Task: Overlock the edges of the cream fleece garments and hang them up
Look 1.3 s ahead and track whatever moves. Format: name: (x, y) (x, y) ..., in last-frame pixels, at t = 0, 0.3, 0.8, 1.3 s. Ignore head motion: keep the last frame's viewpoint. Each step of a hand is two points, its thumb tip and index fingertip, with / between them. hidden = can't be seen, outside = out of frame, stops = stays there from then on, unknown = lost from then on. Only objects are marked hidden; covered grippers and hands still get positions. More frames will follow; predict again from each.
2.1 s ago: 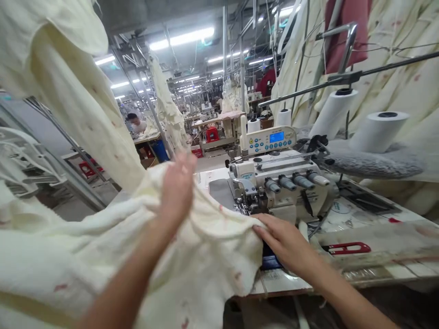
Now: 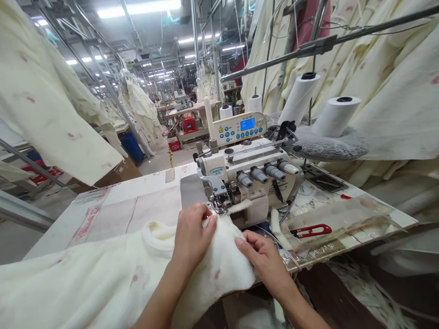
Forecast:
cream fleece garment: (130, 279) (126, 271) (119, 294) (113, 297)
left hand: (213, 215)/(211, 221) (210, 216)/(211, 217) (224, 273)/(234, 271) (239, 289)/(246, 285)
right hand: (236, 237)/(242, 252) (237, 231)/(242, 247) (239, 274)/(239, 279) (254, 273)/(239, 265)

